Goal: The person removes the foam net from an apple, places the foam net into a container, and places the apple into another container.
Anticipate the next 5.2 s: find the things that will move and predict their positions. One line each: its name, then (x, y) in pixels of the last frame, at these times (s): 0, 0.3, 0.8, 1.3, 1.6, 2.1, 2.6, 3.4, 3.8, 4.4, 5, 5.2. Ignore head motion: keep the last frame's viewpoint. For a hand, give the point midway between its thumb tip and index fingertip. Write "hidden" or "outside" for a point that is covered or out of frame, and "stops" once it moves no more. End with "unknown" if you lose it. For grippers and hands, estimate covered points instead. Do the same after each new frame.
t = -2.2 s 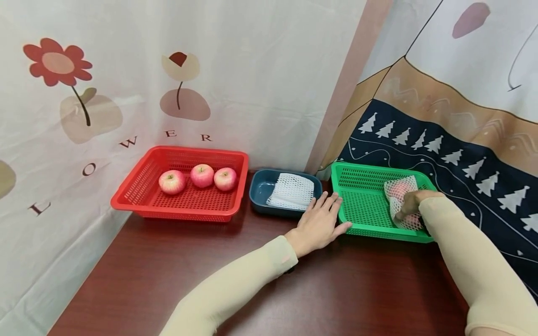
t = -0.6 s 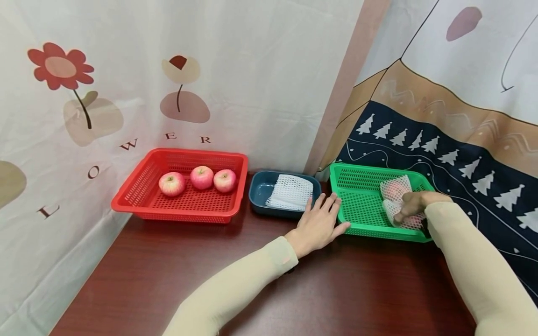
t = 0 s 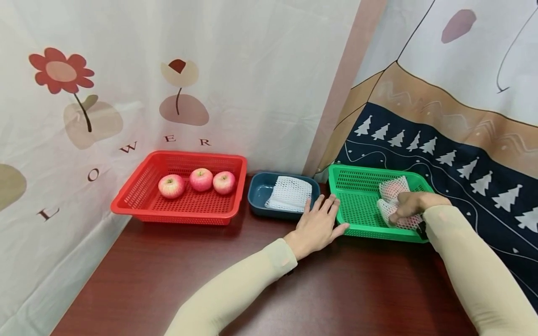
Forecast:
red apple: (406, 217) (405, 215) (396, 211) (385, 205) (377, 204) (365, 200) (358, 197) (346, 196) (337, 200) (323, 212) (307, 224) (301, 230)
white foam net: (399, 215) (398, 213) (391, 209) (380, 203) (372, 202) (361, 198) (354, 196) (342, 194) (334, 198) (321, 210) (303, 224) (297, 229)
right hand: (391, 217) (391, 214) (383, 203) (374, 201) (367, 200) (356, 198) (347, 196) (333, 195) (326, 197) (313, 211) (296, 224) (291, 230)

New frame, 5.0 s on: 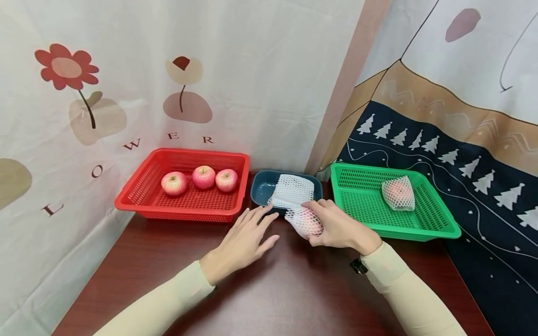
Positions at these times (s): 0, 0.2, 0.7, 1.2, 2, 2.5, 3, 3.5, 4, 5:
red apple: (309, 222) (303, 227) (295, 238) (294, 239) (294, 239) (293, 240) (292, 239) (291, 238) (290, 236) (283, 236)
white foam net: (305, 221) (299, 226) (291, 237) stops
left hand: (270, 226) (268, 229) (265, 231) (262, 232) (262, 232) (261, 233) (263, 233) (268, 231) (269, 231) (277, 238)
right hand: (299, 222) (294, 227) (285, 239) (281, 240) (282, 240) (281, 241) (280, 239) stops

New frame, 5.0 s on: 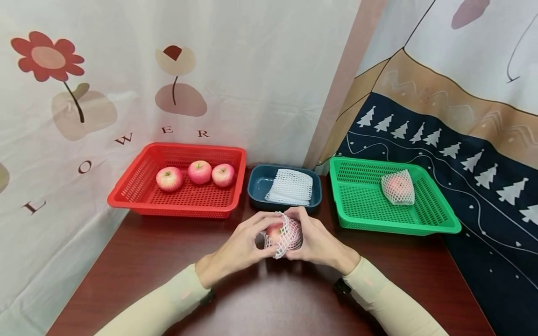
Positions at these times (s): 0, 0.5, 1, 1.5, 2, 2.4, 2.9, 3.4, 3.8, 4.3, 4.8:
red apple: (282, 233) (278, 232) (277, 231) (276, 230) (270, 225) (264, 221) (260, 218) (252, 213) (247, 206) (241, 201) (244, 198)
white foam net: (287, 234) (287, 233) (288, 232) (289, 230) (283, 227) (284, 222) (288, 227) (293, 222) (292, 201) (292, 186) (291, 180)
left hand: (276, 236) (277, 236) (277, 233) (276, 230) (270, 224) (267, 221) (262, 220) (253, 213) (248, 207) (242, 200) (244, 198)
right hand: (277, 234) (274, 232) (277, 230) (281, 228) (284, 227) (295, 226) (287, 222) (294, 217) (298, 198) (297, 181) (296, 168)

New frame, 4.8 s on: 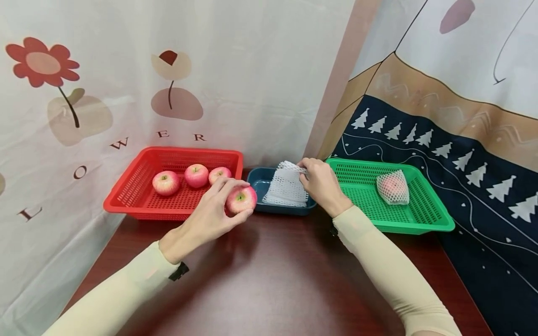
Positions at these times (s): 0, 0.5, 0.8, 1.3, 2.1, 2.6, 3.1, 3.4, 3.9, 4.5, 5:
red apple: (241, 200) (238, 195) (234, 192) (229, 187) (219, 181) (220, 180) (218, 184) (218, 185) (217, 190) (216, 194) (215, 197)
white foam net: (288, 181) (283, 187) (282, 189) (283, 191) (283, 190) (288, 190) stops
left hand: (242, 200) (239, 196) (234, 191) (227, 184) (217, 178) (217, 180) (216, 180) (218, 181) (219, 187) (218, 192) (215, 194)
right hand: (292, 170) (281, 185) (277, 195) (277, 200) (277, 195) (280, 193) (284, 191) (289, 190) (298, 188) (308, 187) (315, 186)

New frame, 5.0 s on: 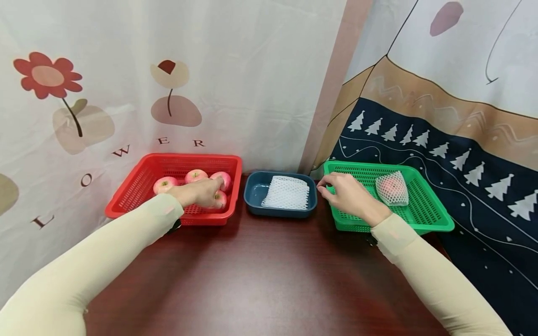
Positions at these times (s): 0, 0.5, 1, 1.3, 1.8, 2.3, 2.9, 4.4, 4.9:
left hand: (214, 198) (216, 198) (218, 188) (218, 181) (221, 179) (226, 187) (235, 192) (276, 214) (294, 217)
right hand: (312, 188) (318, 188) (323, 184) (327, 181) (334, 178) (341, 176) (349, 176) (370, 175) (375, 175)

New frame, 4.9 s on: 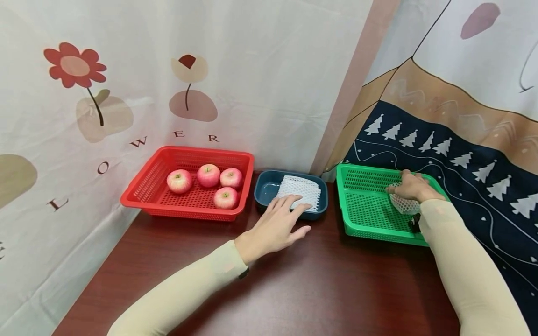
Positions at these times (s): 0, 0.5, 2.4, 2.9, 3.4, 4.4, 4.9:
apple in white foam net: (405, 199) (405, 199) (402, 196) (401, 196) (400, 196) (390, 192) (379, 187)
left hand: (303, 218) (324, 219) (346, 210) unknown
right hand: (390, 180) (393, 181) (391, 197) unknown

